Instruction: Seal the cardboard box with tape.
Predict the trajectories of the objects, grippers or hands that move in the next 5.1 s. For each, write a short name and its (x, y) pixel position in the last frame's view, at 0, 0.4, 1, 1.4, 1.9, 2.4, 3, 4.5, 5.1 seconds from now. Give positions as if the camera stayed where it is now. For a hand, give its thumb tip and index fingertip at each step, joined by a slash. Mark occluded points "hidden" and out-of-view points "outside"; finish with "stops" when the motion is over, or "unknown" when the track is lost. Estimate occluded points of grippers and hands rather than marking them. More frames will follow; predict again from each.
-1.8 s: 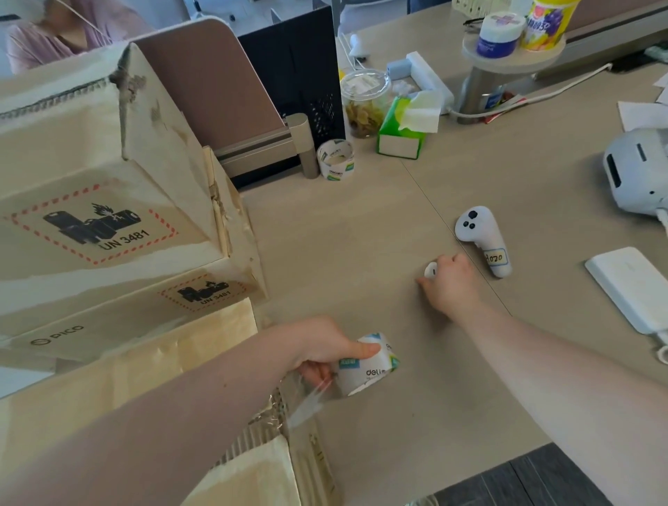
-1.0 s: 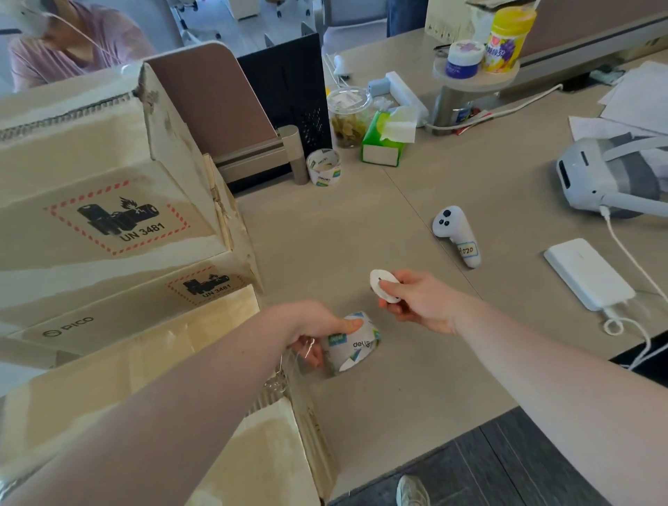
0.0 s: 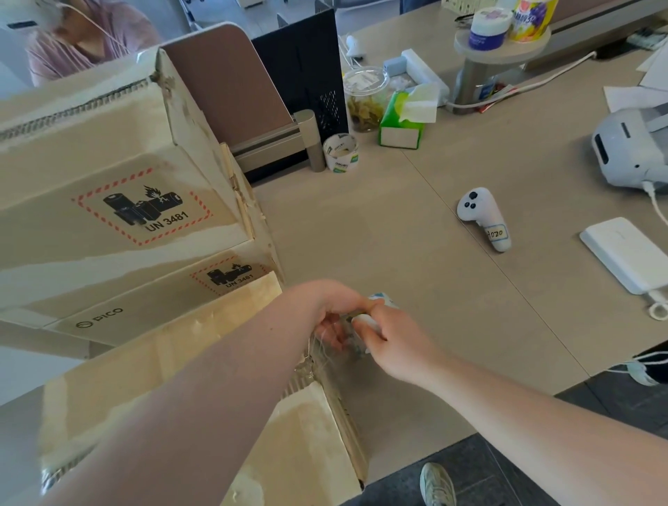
clear packing tape roll: (374, 311) (377, 309) (381, 309) (382, 309) (378, 314) (374, 314) (379, 303) (371, 269) (367, 231)
small white oval cutter: (365, 327) (361, 329) (354, 327) (357, 331) (363, 350) (403, 308) (418, 271) hidden (401, 254)
left hand: (383, 307)/(358, 332) (383, 307)/(360, 331) (384, 305)/(358, 327) (384, 306)/(354, 326) (383, 307)/(355, 324) (384, 302)/(364, 322) (385, 295)/(364, 304) (332, 258)/(344, 235) (330, 171)/(335, 166)
right hand: (359, 318)/(359, 316) (353, 319)/(359, 318) (345, 320)/(355, 328) (351, 327)/(359, 335) (352, 340)/(367, 356) (389, 310)/(416, 324) (412, 275)/(415, 270) (363, 298)/(389, 271) (347, 177)/(344, 199)

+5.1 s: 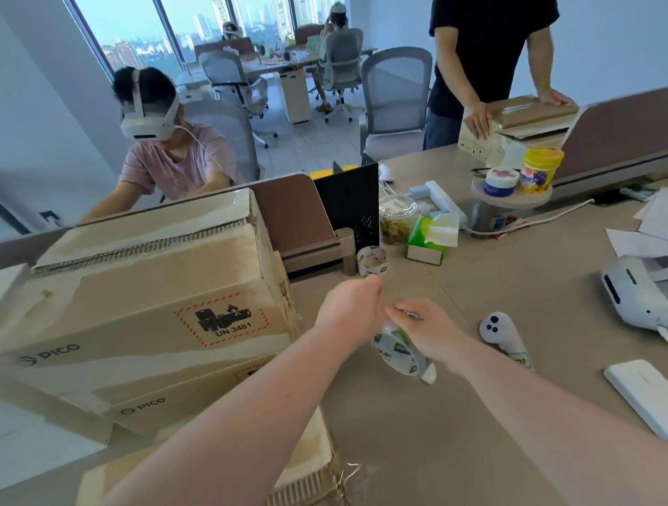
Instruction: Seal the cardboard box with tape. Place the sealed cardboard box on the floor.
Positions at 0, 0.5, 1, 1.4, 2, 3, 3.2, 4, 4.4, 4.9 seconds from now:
clear packing tape roll: (399, 349) (365, 277) (345, 270) stops
cardboard box with taped seam: (292, 475) (292, 475) (292, 475) (292, 475) (292, 475) (292, 475) (292, 475) (292, 475) outside outside
left hand: (374, 299)/(377, 294) (343, 266)/(322, 234) (336, 282)/(334, 274) (334, 283)/(331, 277) (344, 293)/(346, 293) outside/(231, 467) outside/(231, 468) outside/(195, 464) outside outside
right hand: (387, 304)/(382, 323) (358, 239)/(358, 255) (344, 235)/(343, 250) (347, 230)/(354, 246) (357, 252)/(357, 255) (318, 473)/(332, 452) (323, 469)/(336, 438) (354, 418)/(356, 434) (304, 422)/(299, 438) (237, 472)/outside

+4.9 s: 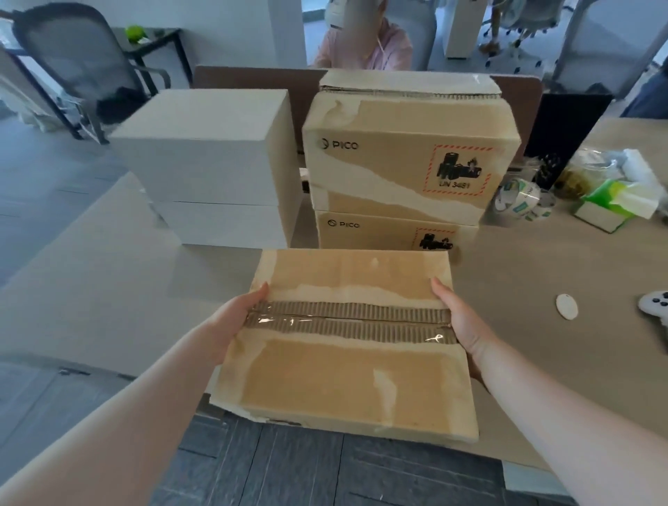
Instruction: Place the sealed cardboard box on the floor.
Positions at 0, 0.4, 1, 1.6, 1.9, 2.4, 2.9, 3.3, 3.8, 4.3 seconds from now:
cardboard box with taped seam: (351, 326) (176, 314) outside outside outside (42, 204) (87, 236) (122, 268) (149, 292) (162, 299)
left hand: (273, 285)/(283, 314) (17, 289)/(63, 319) outside outside outside (17, 161)/(15, 178) (95, 192)/(86, 206) (144, 228)/(137, 242) (173, 261)/(166, 271) (185, 272)/(176, 279)
right hand: (432, 281)/(407, 300) (215, 253)/(203, 279) outside outside outside/(10, 187) (33, 181)/(58, 197) (79, 227)/(101, 245) (107, 272)/(125, 294) (140, 301)/(151, 315) (154, 312)/(164, 325)

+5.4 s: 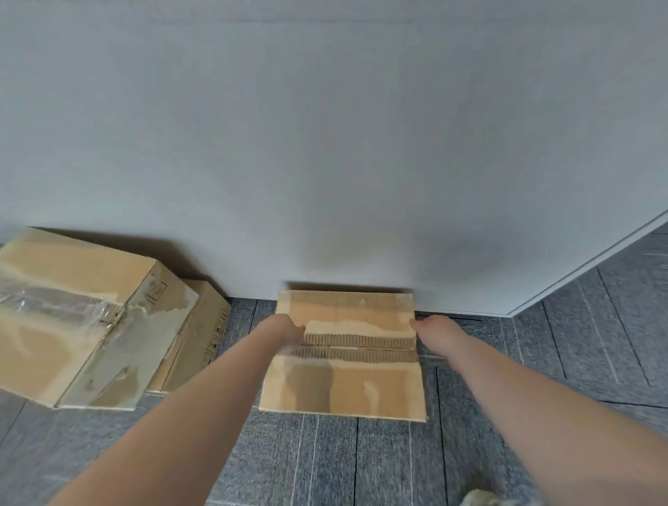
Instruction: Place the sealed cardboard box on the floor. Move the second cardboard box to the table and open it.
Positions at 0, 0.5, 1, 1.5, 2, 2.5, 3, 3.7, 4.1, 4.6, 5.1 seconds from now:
left hand: (298, 320)/(282, 329) (506, 112)/(410, 179) unknown
right hand: (414, 315)/(423, 324) outside unknown

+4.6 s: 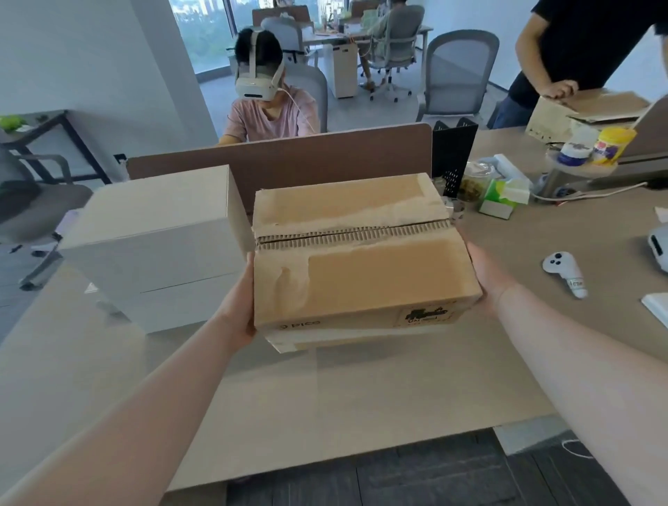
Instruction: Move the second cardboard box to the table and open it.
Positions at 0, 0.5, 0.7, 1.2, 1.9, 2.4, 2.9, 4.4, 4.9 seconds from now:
PICO cardboard box with loose flaps: (360, 266) (372, 366) (372, 354) (362, 336) (356, 327) (354, 330) (356, 336) (354, 348) (361, 335)
left hand: (253, 252)/(289, 262) (279, 350)/(297, 364) (283, 348)/(291, 348) (282, 310)/(278, 278) (259, 250)/(247, 238) (295, 311)/(269, 296) (299, 342)/(292, 317) (291, 312)/(302, 273) (258, 339)/(227, 325)
right hand: (453, 225)/(428, 246) (451, 325)/(445, 353) (447, 323)/(439, 342) (432, 303)/(420, 300) (402, 342)/(388, 293) (398, 338)/(405, 304) (411, 376)/(416, 383) (370, 364)/(369, 346) (403, 312)/(393, 311)

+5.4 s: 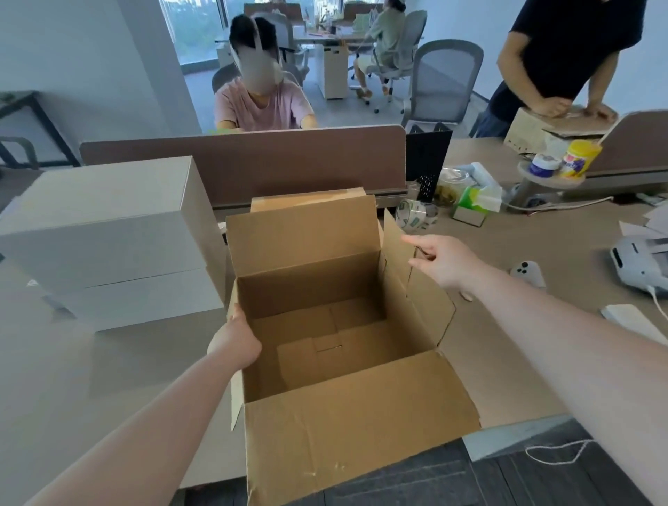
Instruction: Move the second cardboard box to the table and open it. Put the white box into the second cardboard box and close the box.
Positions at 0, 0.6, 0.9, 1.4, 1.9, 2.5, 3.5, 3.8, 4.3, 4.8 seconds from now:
PICO cardboard box with loose flaps: (334, 339) (334, 338) (335, 336) (347, 336) stops
plain white box: (110, 221) (110, 221) (110, 221) (110, 221) (110, 221) (99, 217) (93, 230) (246, 267) (348, 291) (323, 299)
left hand: (243, 341)/(233, 299) (245, 335)/(240, 295) (247, 328)/(241, 298) (191, 282)/(177, 264) (1, 180)/outside (19, 201)/(44, 209) outside (105, 243)/(151, 253) (246, 256)/(276, 271) (228, 280)/(253, 291)
right hand: (411, 260)/(399, 231) (388, 303)/(409, 288) (407, 302)/(410, 287) (347, 242)/(352, 251) (200, 180)/(213, 192) (164, 183)/(171, 203) (189, 169)/(183, 191) (322, 196)/(312, 214) (410, 244)/(408, 263) (378, 253)/(389, 263)

